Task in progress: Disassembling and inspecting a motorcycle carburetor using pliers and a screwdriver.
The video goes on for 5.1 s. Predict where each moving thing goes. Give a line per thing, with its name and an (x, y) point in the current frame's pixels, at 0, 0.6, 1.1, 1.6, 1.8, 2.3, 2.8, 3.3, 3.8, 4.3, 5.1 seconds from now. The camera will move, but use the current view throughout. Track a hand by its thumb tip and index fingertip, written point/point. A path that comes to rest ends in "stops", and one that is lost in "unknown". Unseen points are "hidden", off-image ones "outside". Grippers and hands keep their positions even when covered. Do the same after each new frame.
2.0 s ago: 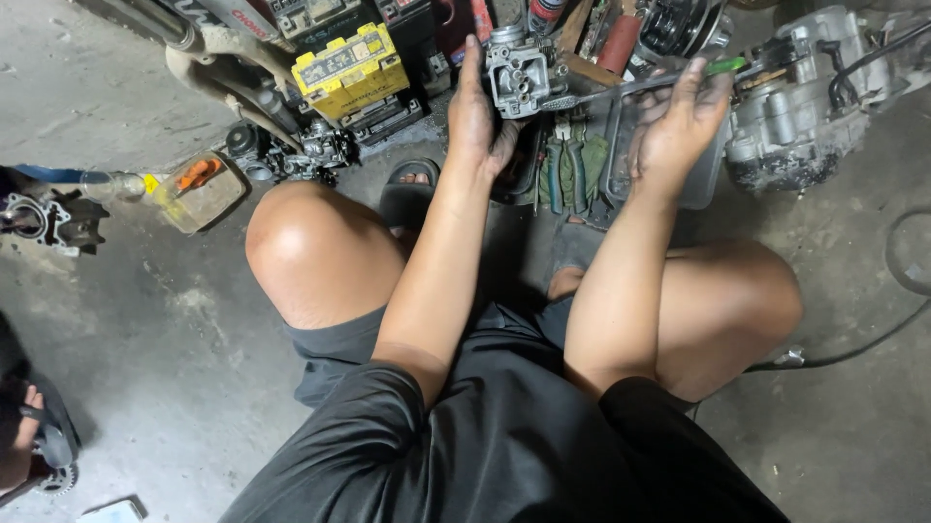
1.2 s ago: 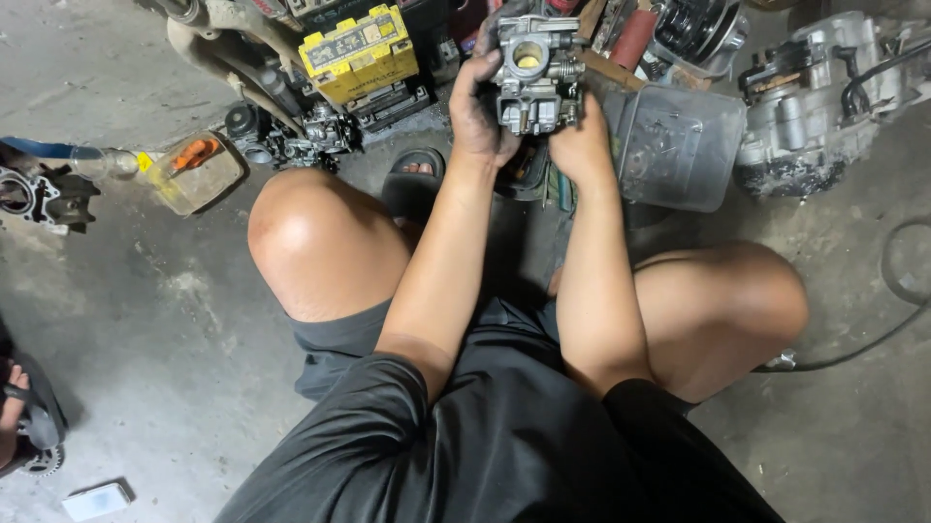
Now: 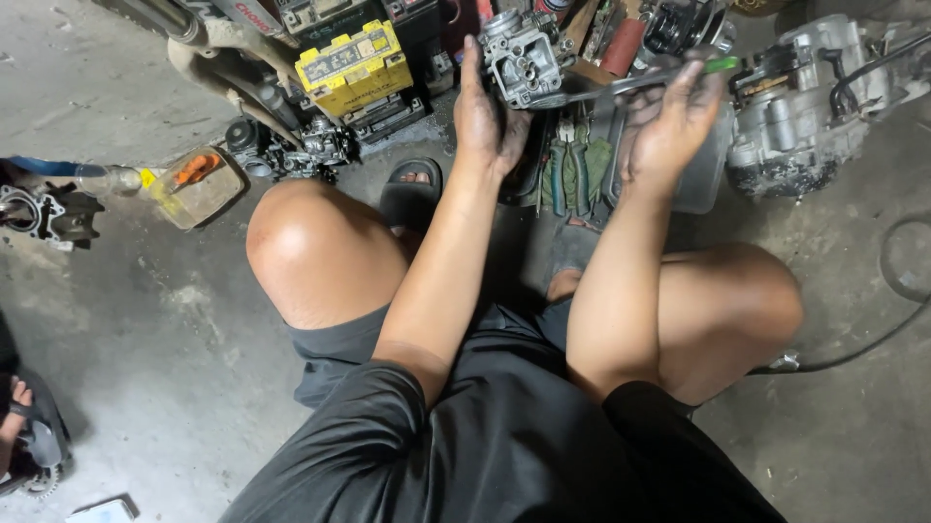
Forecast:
silver metal carburetor body: (524, 62) (539, 64) (548, 80) (557, 97) (559, 97) (555, 95) (551, 88) (552, 87) (553, 89) (553, 96) (561, 89)
green-handled toothbrush: (634, 84) (640, 85) (661, 80) (671, 78) (685, 81) (651, 80) (676, 81) (650, 84) (679, 83) (704, 87) (684, 90)
left hand: (468, 50)/(507, 34) (491, 50)/(509, 39) (517, 52)/(517, 34) (544, 67)/(535, 42) (546, 61)/(515, 46) (503, 47)/(515, 47) (525, 63)/(519, 41) (524, 64)/(519, 41) (524, 65)/(520, 41) (533, 66)/(542, 48) (539, 67)/(546, 51)
right hand: (695, 69)/(697, 50) (696, 68)/(698, 55) (697, 63)/(702, 57) (706, 59)/(726, 31) (731, 66)/(750, 37) (692, 58)/(704, 35) (732, 62)/(743, 41) (704, 65)/(710, 51) (741, 70)/(749, 47) (771, 87)/(786, 68) (743, 81)/(774, 60)

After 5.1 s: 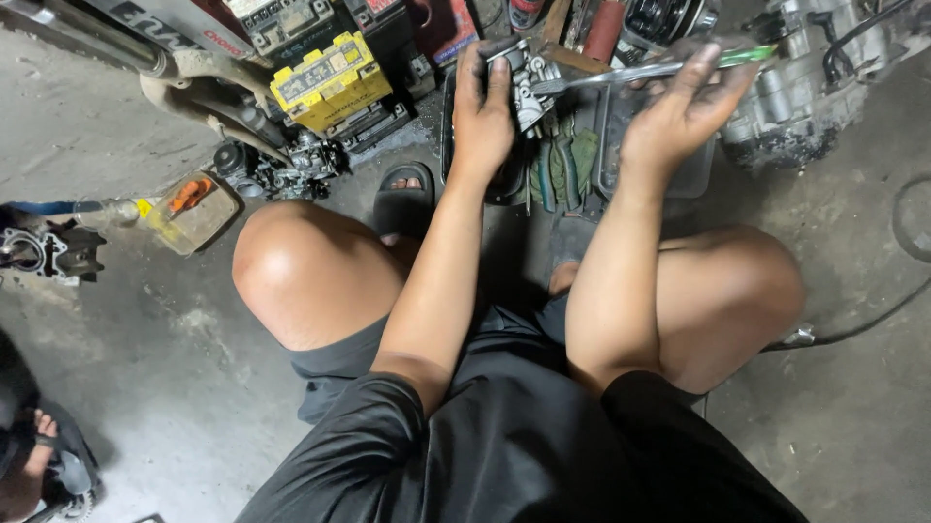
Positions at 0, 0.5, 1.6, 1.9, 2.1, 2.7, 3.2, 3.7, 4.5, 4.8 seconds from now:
silver metal carburetor body: (527, 84) (517, 84) (516, 94) (512, 96) (511, 100) (520, 79) (496, 61) (467, 63) (486, 69) (474, 75)
green-handled toothbrush: (652, 71) (662, 63) (592, 81) (583, 81) (589, 82) (575, 90) (580, 89) (549, 110) (530, 116) (574, 93)
left hand: (501, 66)/(507, 48) (490, 61)/(498, 45) (485, 72)/(514, 72) (484, 75)/(511, 71) (480, 70)/(512, 71) (484, 54)/(484, 45) (501, 73)/(466, 32) (447, 71)/(434, 36) (433, 75)/(473, 45) (416, 54)/(456, 46)
right hand: (709, 56)/(739, 31) (705, 56)/(709, 30) (572, 62)/(557, 58) (572, 61)/(560, 77) (571, 65)/(559, 72) (567, 96)/(562, 100) (567, 69)/(546, 95) (564, 71)/(545, 80) (530, 138)/(522, 92) (594, 70)/(606, 59)

